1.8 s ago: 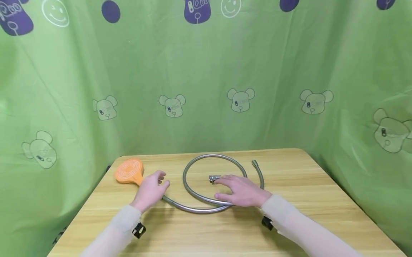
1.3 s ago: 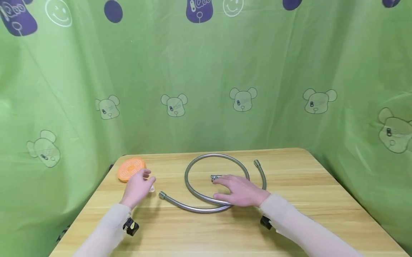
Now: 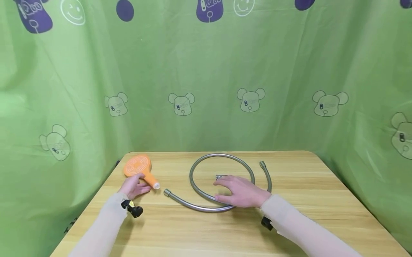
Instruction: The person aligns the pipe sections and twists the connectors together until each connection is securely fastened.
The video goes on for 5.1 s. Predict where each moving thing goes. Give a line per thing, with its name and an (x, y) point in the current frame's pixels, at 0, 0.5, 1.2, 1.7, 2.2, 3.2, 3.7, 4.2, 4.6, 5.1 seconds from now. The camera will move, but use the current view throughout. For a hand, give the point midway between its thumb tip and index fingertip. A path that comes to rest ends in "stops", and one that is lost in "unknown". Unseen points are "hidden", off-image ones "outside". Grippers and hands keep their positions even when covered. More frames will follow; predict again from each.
left hand: (153, 178) (159, 174) (165, 173) (162, 175) stops
right hand: (224, 189) (220, 190) (215, 190) (213, 190) (203, 193) (190, 190) (187, 194) (186, 197) stops

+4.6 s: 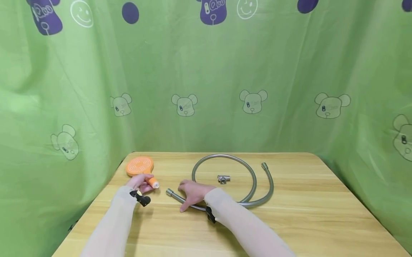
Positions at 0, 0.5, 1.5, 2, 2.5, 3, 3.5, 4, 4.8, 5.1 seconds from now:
orange shower head: (142, 170) (143, 170) (145, 170) (145, 168) (142, 168) (141, 166) (141, 166) (141, 165) (138, 164) (137, 163)
right hand: (189, 199) (189, 198) (191, 198) (191, 195) (189, 194) (190, 193) (188, 192) (184, 188) stops

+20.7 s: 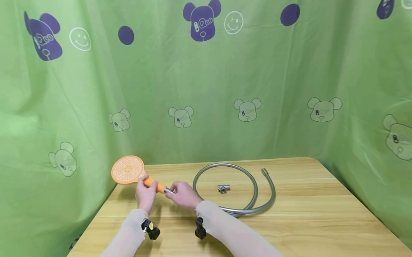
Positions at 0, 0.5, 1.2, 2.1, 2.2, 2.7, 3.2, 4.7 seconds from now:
orange shower head: (133, 173) (134, 176) (136, 180) (138, 183) (138, 184) stops
left hand: (164, 178) (164, 179) (165, 183) (166, 186) (166, 186) (167, 187) (167, 188) (177, 179)
right hand: (178, 193) (179, 194) (180, 197) (185, 192) (185, 192) (189, 190) (193, 190) (211, 186)

